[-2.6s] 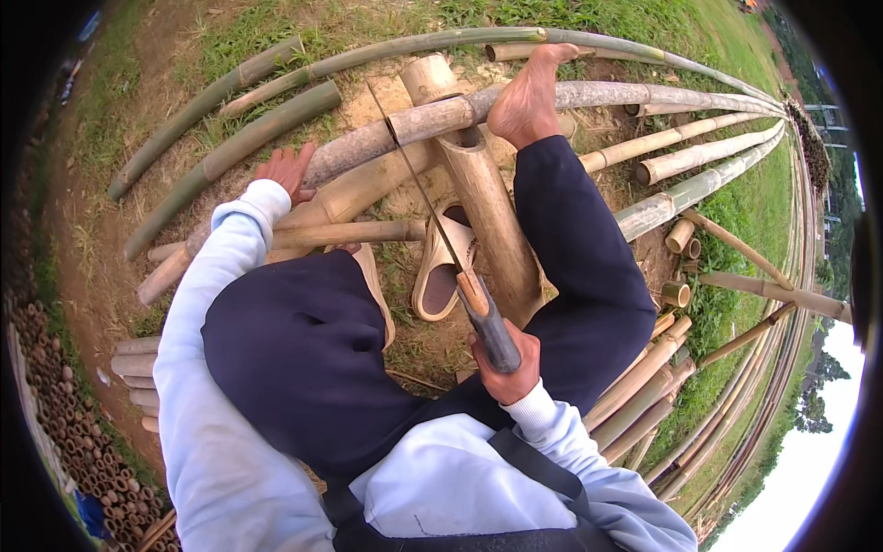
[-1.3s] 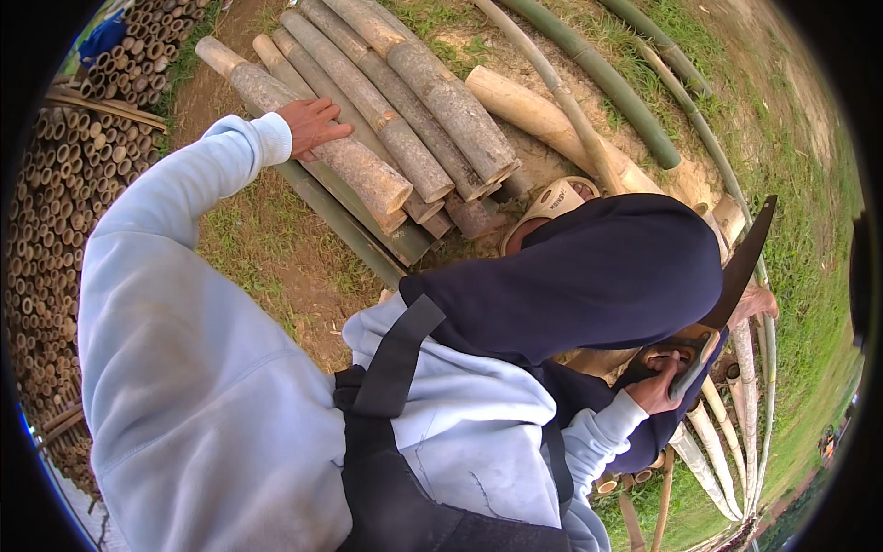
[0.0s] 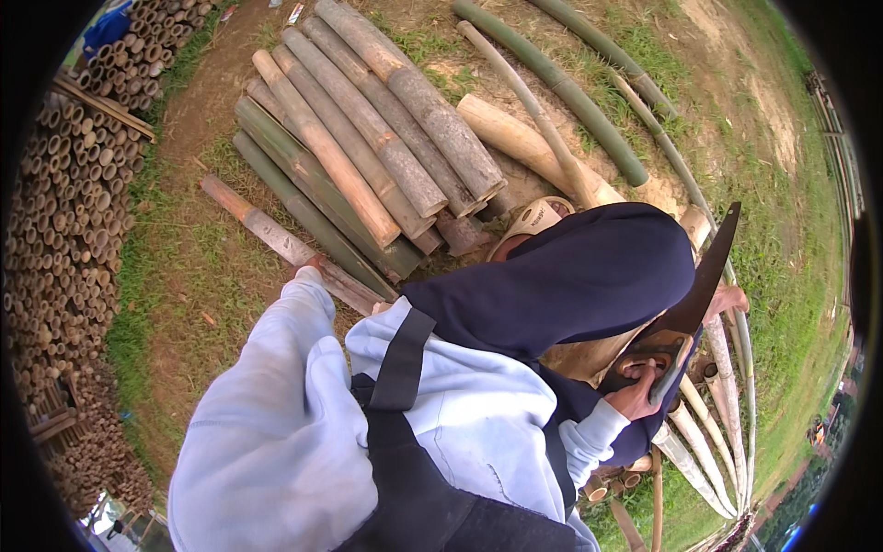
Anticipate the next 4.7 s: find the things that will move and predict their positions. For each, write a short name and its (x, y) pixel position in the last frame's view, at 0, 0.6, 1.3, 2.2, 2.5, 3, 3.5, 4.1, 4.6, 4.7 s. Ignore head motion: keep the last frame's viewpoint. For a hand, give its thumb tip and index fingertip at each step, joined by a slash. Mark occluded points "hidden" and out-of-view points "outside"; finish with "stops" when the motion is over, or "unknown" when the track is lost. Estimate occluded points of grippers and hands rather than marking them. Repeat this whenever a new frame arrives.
hand saw with orange and black handle: (694, 304) (683, 281) (684, 334) (745, 258) hidden hidden hidden hidden hidden hidden
short mottled grey bamboo piece: (290, 248) (283, 227) hidden (315, 163) stops
left hand: (329, 244)/(312, 257) (312, 250)/(288, 245) (555, 199)/(555, 180) unknown
right hand: (650, 360)/(650, 361) (639, 344)/(635, 349) (633, 363)/(636, 362) (637, 368)/(638, 373) (638, 364)/(645, 361) (635, 366)/(640, 365) (635, 367)/(646, 362) stops

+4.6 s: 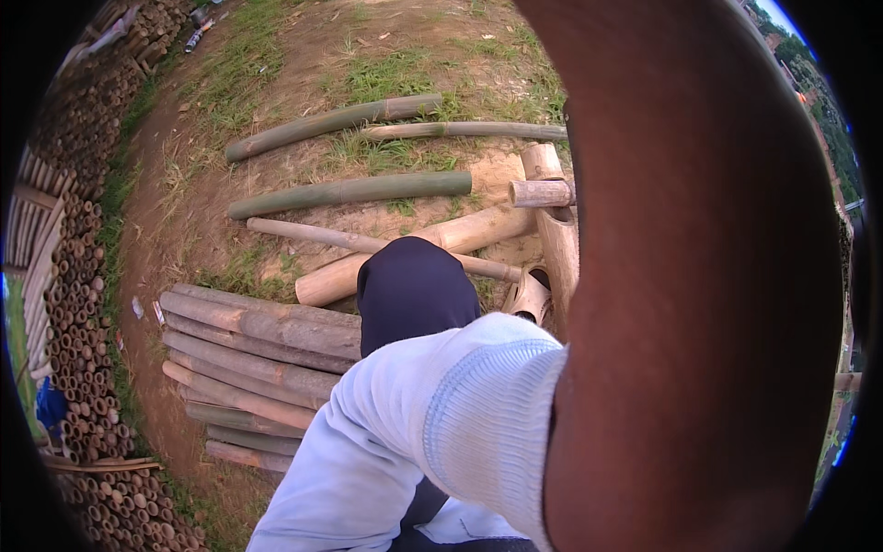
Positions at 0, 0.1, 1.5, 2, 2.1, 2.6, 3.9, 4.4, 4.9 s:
hand saw with orange and black handle: hidden hidden (709, 300) (781, 301) (798, 299) (790, 312) (802, 323) (799, 304) (799, 317)
long mottled grey bamboo pole: (545, 193) (545, 193) (545, 193) (545, 193) (545, 193) (712, 201) (606, 200) (523, 195) (523, 195)
thin tan bamboo stick: (366, 243) (366, 243) (366, 243) (366, 243) (366, 243) (366, 243) (366, 243) (384, 244) (364, 250)
right hand: (594, 350)/(602, 330) (597, 350)/(605, 328) (672, 382)/(674, 386) (748, 389)/(749, 384) (768, 389)/(772, 378) (773, 393)/(768, 392) (783, 389)/(779, 390) (785, 381)/(781, 378) (782, 384)/(779, 379)

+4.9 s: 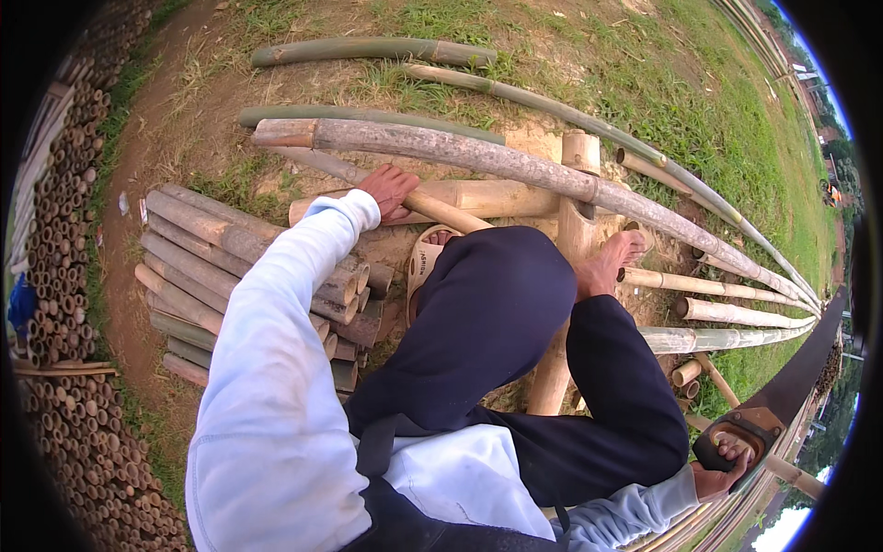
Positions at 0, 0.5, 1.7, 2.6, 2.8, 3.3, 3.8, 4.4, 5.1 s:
hand saw with orange and black handle: (780, 397) (781, 395) (779, 386) (773, 390) (777, 387) (685, 300) (573, 246) (570, 199) (549, 285)
thin tan bamboo stick: (386, 189) (396, 192) (462, 130) (475, 148) (468, 153) (417, 141) (423, 137) (430, 136) (418, 135)
left hand: (405, 211)/(416, 183) (423, 216)/(447, 179) (491, 152)/(496, 126) (486, 171)/(489, 147) (478, 173)/(481, 153) (425, 166)/(436, 134) (429, 170)/(436, 134) (432, 169)/(438, 137) (425, 169)/(431, 137)
right hand: (744, 453)/(743, 447) (745, 450)/(746, 441) (740, 452)/(733, 449) (736, 451)/(729, 451) (737, 447)/(734, 446) (655, 399)/(658, 398) (552, 313)/(558, 311) (549, 256)/(553, 262) (531, 369)/(539, 350)

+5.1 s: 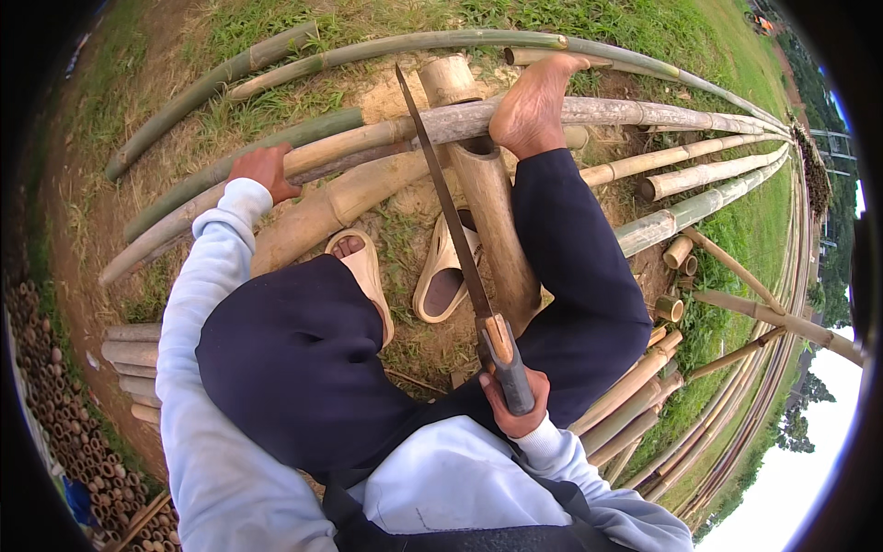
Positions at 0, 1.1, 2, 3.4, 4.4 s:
hand saw with orange and black handle: (466, 262) (463, 237) (478, 268) (435, 137) (388, 61)
thin tan bamboo stick: (259, 171) (261, 169) (260, 173) (263, 166) (179, 259)
left hand: (294, 189)/(286, 152) (295, 189)/(288, 152) (293, 190)/(287, 148) (301, 187)/(294, 139) (468, 87)/(446, 69)
right hand: (482, 364)/(482, 341) (484, 342)/(483, 320) (493, 375)/(494, 354) (440, 213)/(455, 217) (487, 202)/(494, 200)

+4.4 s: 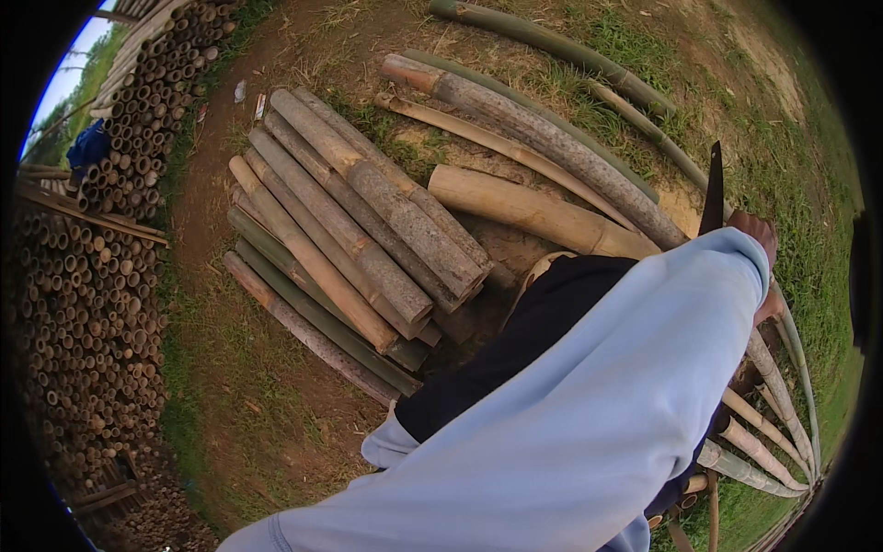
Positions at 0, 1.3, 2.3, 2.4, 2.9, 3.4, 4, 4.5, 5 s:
hand saw with orange and black handle: (713, 193) (698, 262) (687, 263) (687, 272) (652, 361) stops
long mottled grey bamboo pole: (655, 221) (655, 221) (706, 270) (701, 273) (703, 266) stops
left hand: (744, 263)/(738, 237) (652, 487)/(672, 470) (600, 199)/(610, 157) (584, 203)/(601, 162) (576, 184)/(591, 156) stops
right hand: (685, 330)/(687, 333) (655, 310)/(667, 301) (649, 312)/(654, 314) (648, 317)/(655, 317) (604, 425)/(620, 414) (594, 433)/(612, 420) (604, 422)/(615, 413) (592, 439)/(602, 433) (597, 426)/(611, 414)

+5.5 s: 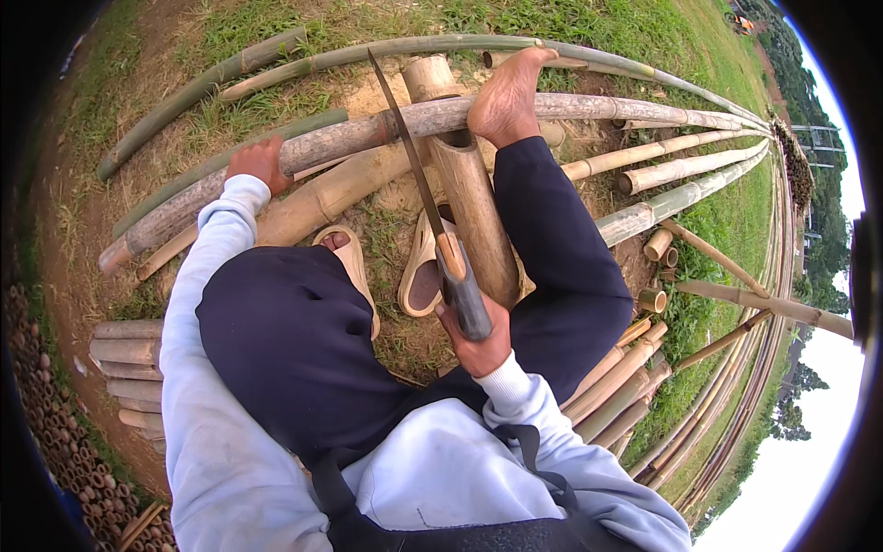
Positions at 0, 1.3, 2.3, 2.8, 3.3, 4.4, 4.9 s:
hand saw with orange and black handle: (435, 214) (450, 258) (452, 265) (456, 272) (459, 267) (460, 272) (447, 250)
right hand: (440, 306)/(452, 305) (463, 349)/(465, 328) (469, 361)/(471, 331) (473, 369)/(478, 335) (473, 363)/(477, 333) (474, 366)/(480, 332) (458, 340)/(462, 313)

